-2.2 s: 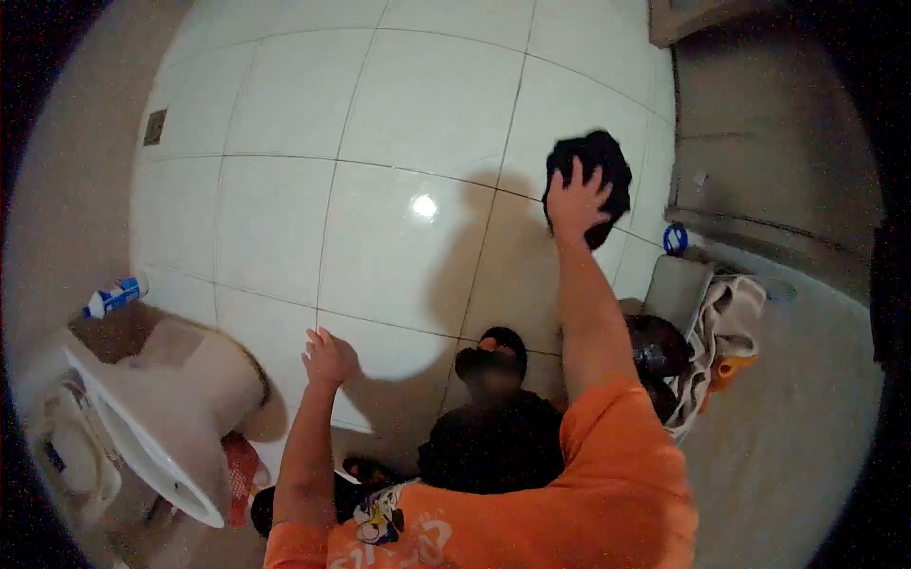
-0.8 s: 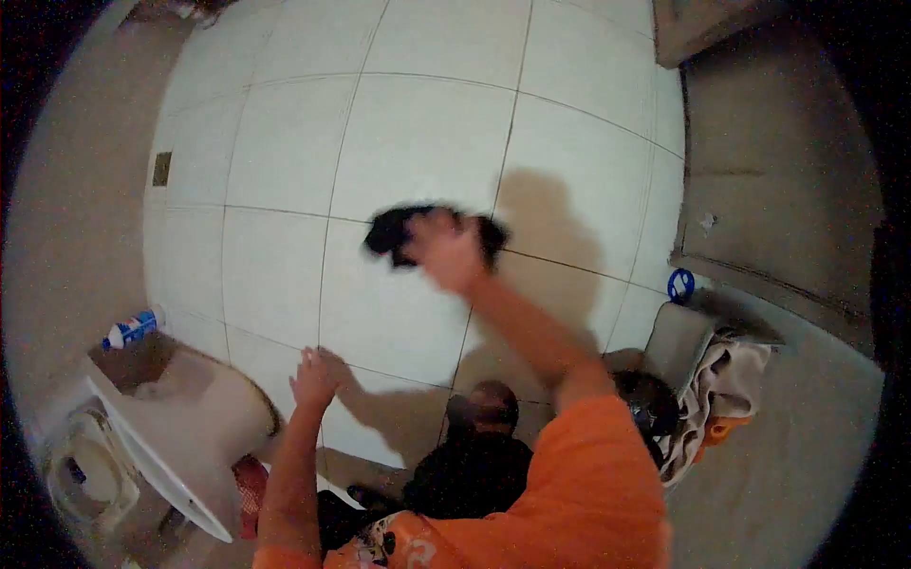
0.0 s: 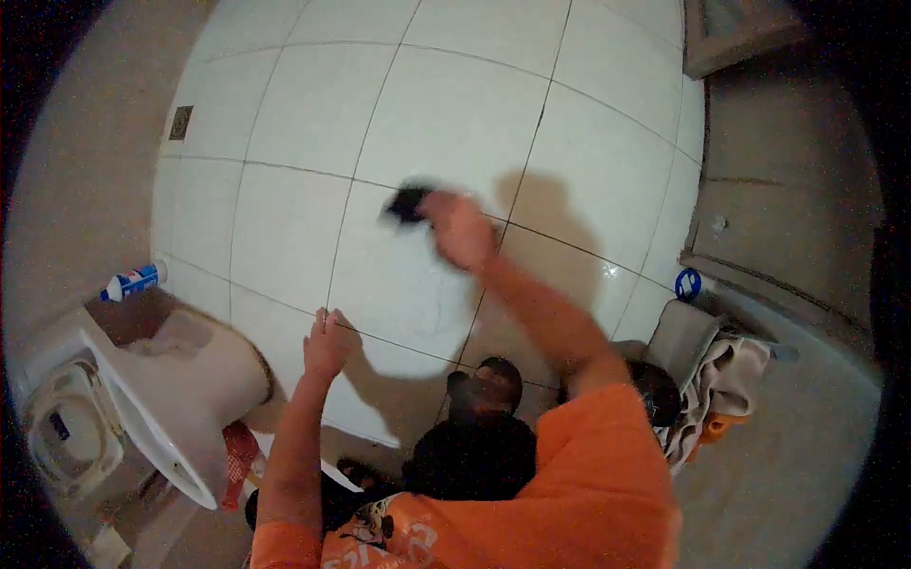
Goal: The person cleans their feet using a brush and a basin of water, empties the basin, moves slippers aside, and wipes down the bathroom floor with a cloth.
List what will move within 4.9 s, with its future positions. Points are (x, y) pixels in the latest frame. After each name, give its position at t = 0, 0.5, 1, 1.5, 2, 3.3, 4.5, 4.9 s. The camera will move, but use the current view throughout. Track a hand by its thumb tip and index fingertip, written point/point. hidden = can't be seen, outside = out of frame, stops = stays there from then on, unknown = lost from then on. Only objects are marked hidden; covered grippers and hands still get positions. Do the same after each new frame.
black cloth: (424, 211) (641, 125) (339, 223) (642, 106) (557, 142) (520, 46) outside outside
left hand: (350, 353)/(333, 314) (389, 325)/(375, 285) (377, 312)/(373, 285) (375, 318)/(374, 286) (527, 171)/(529, 153) (508, 43)/(532, 39) (542, 8)/outside (500, 5)/outside
right hand: (442, 216)/(429, 202) (617, 104)/(646, 102) (333, 248)/(320, 245) (618, 104)/(639, 94) (544, 182)/(541, 151) (513, 89)/(526, 55) (548, 15)/outside outside

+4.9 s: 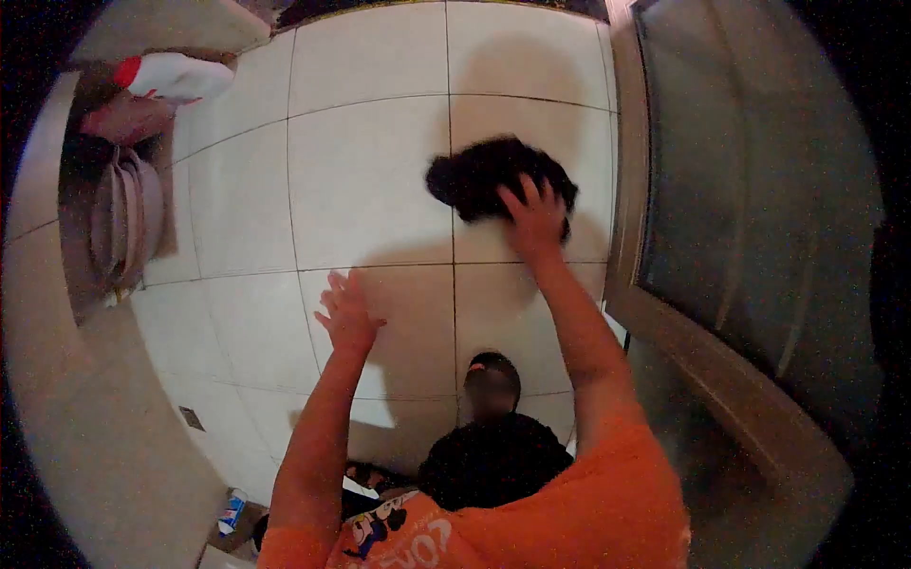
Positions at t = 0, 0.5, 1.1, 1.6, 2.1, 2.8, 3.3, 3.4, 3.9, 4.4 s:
black cloth: (504, 181) (521, 69) (378, 114) (406, 34) (306, 233) (341, 267) (309, 174) (292, 245) (330, 238) (277, 380)
left hand: (382, 322)/(351, 274) (382, 327)/(352, 276) (375, 322)/(354, 277) (369, 307)/(358, 280) (362, 299)/(352, 276) (370, 349)/(361, 326) (361, 389)/(353, 372) (373, 397)/(366, 380) (383, 404)/(379, 389) (361, 417)/(355, 409)
right hand: (503, 217)/(499, 187) (500, 78)/(514, 52) (361, 148)/(355, 116) (374, 47)/(383, 18) (297, 258)/(286, 244) (346, 292)/(326, 275) (312, 199)/(305, 184) (305, 268)/(296, 258) (346, 259)/(334, 239) (278, 379)/(271, 364)

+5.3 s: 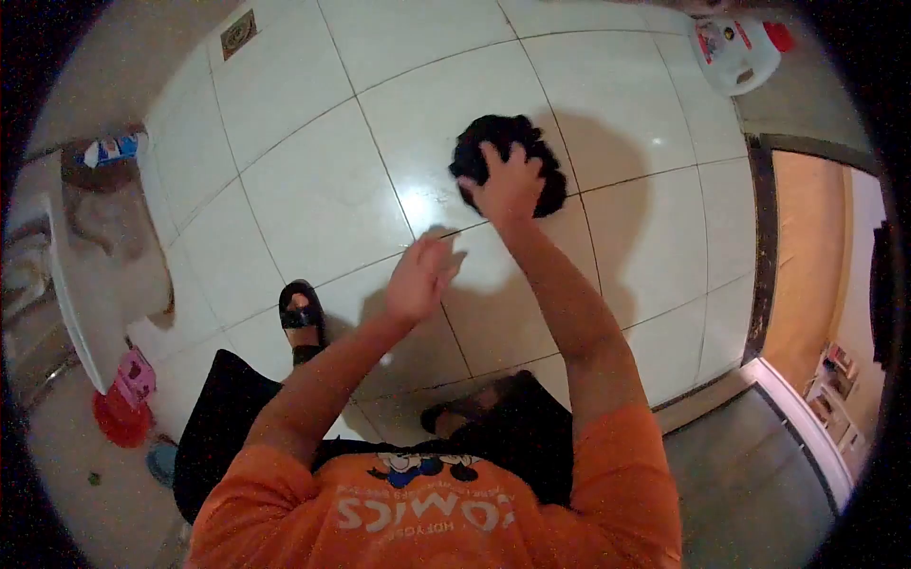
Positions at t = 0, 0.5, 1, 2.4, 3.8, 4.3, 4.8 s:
black cloth: (508, 164) (543, 181) (596, 206) (565, 181) (507, 69) (652, 121) (363, 82)
left hand: (451, 268)/(450, 240) (478, 155)/(515, 173) (503, 178)/(532, 195) (552, 202)/(604, 172) (517, 94)/(518, 59) (654, 156)/(672, 134) (385, 103)/(373, 70)
right hand: (466, 182)/(486, 147) (548, 187)/(582, 152) (675, 176)/(653, 161) (622, 221)/(650, 209) stops

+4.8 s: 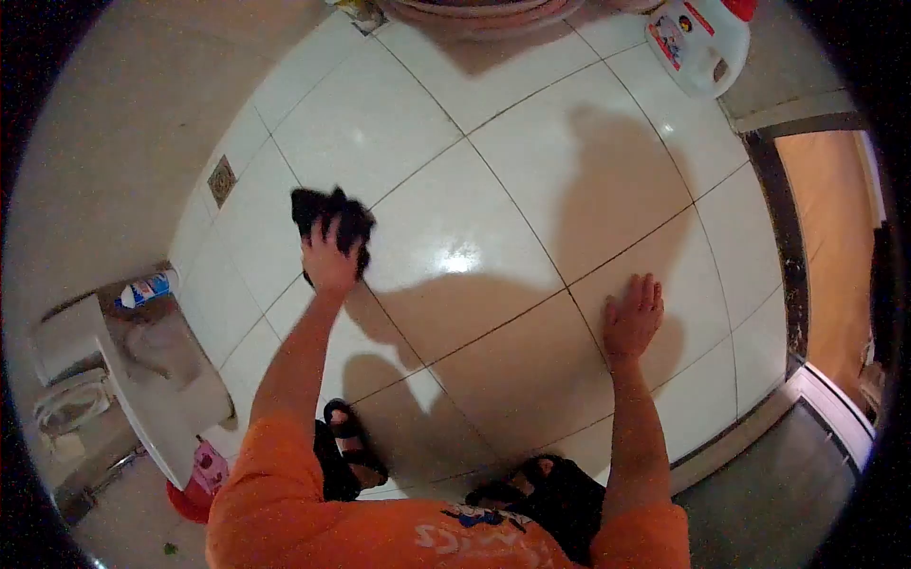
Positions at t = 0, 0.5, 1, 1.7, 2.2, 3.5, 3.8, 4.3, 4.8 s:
black cloth: (333, 230) (420, 193) (360, 326) (412, 366) (395, 369) (277, 419) (299, 403) (262, 413) (301, 430)
left hand: (359, 243)/(338, 217) (458, 210)/(430, 174) (384, 352)/(366, 320) (432, 403)/(421, 364) (434, 398)/(418, 365) (293, 435)/(277, 423) (318, 415)/(306, 399) (272, 413)/(257, 404) (314, 441)/(304, 430)
right hand: (612, 298)/(636, 276) (611, 297)/(636, 276) (609, 296)/(631, 277) (610, 295)/(628, 278) (614, 293)/(628, 272) (402, 417)/(411, 404) (358, 441)/(362, 431) (372, 437)/(380, 425) (336, 449)/(346, 443)

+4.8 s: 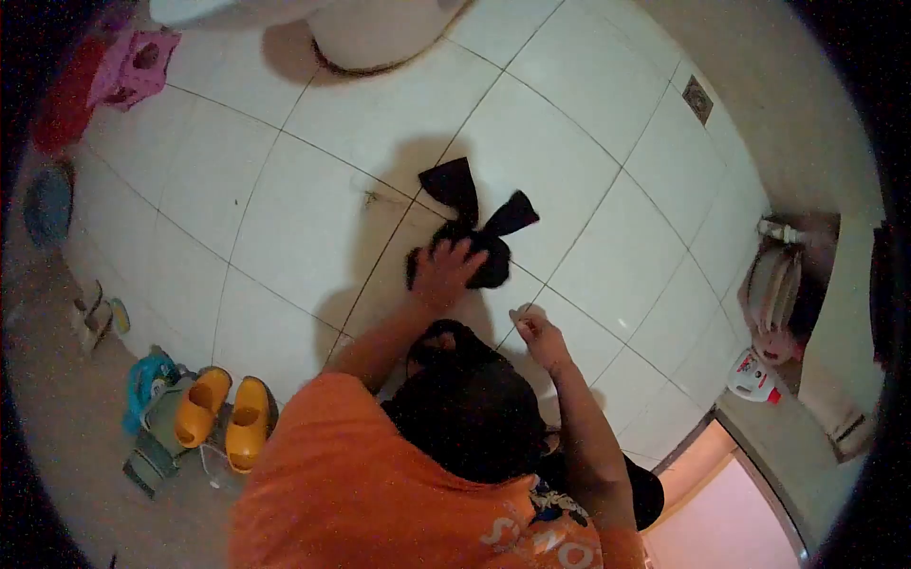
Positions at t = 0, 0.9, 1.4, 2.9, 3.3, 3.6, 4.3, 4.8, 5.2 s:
black cloth: (465, 242) (411, 109) (425, 101) (504, 133) (688, 183) (683, 168) (729, 267) (705, 187) (737, 197)
left hand: (465, 271)/(483, 253) (437, 130)/(432, 99) (425, 136)/(431, 88) (508, 159)/(521, 126) (665, 208)/(694, 182) (655, 203)/(671, 158) (525, 230)/(531, 180) (482, 228)/(504, 189) (498, 234)/(518, 186)
right hand: (518, 323)/(521, 324) (515, 331)/(519, 322) (514, 278)/(541, 261) (593, 217)/(600, 167) (680, 205)/(700, 176) (674, 198)/(695, 165) (735, 259)/(745, 269) (698, 200)/(708, 184) (730, 185)/(742, 186)

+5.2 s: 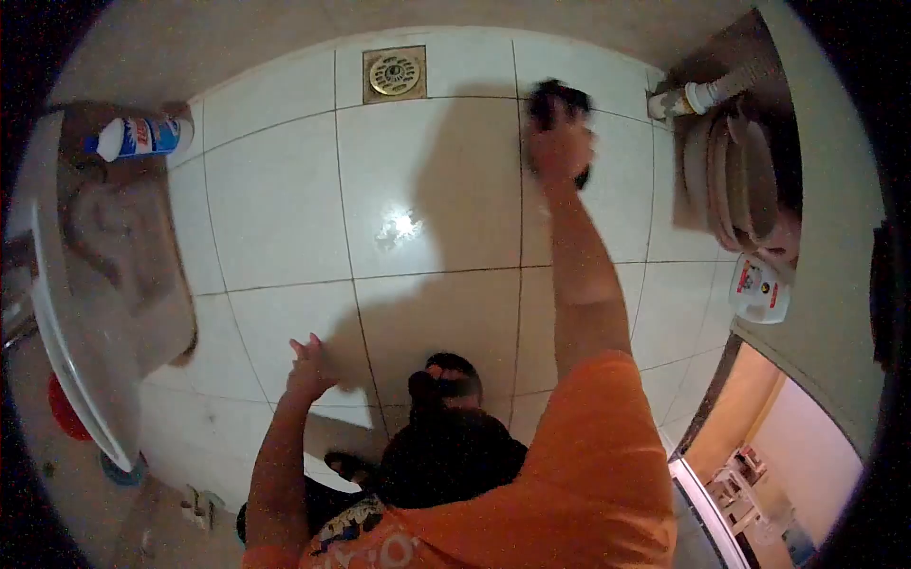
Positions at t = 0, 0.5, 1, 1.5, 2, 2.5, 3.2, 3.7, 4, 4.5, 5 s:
black cloth: (561, 128) (596, 98) (428, 155) (587, 202) (290, 264) (270, 221) (256, 241) (282, 120) (237, 155) (205, 286) (229, 373)
left hand: (329, 381)/(315, 338) (330, 376)/(326, 339) (333, 378)/(319, 339) (334, 373)/(319, 336) (333, 372)/(311, 331) (331, 367)/(315, 334) (327, 365)/(317, 335) (329, 371)/(316, 336) (328, 368)/(315, 336) (321, 362)/(311, 335) (332, 384)/(317, 363)
right hand: (535, 123)/(560, 102) (577, 85)/(611, 73) (411, 184)/(402, 148) (575, 206)/(599, 180) (292, 283)/(268, 271) (274, 242)/(250, 227) (261, 260)/(241, 251) (280, 133)/(263, 114) (230, 172)/(216, 151) (216, 286)/(203, 288) (232, 376)/(224, 378)

